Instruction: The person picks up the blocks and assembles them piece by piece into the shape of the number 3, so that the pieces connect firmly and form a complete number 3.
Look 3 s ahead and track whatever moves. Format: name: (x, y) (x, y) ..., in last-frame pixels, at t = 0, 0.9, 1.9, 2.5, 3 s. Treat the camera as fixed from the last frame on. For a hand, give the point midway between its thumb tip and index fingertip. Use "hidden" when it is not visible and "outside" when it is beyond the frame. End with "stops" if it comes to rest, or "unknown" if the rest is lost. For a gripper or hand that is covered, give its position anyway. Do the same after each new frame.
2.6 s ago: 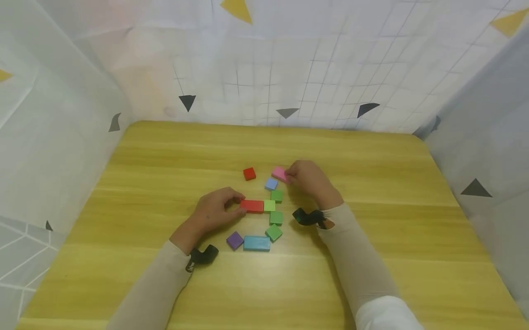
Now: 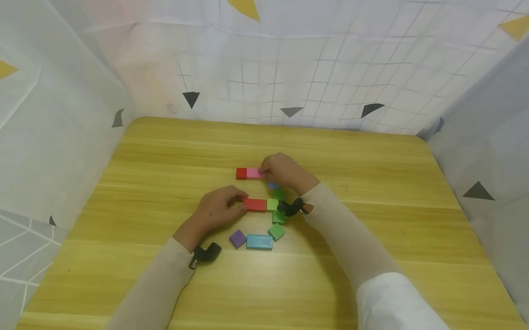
right hand: (266, 174) (268, 175) (270, 171) (255, 168) (246, 173)

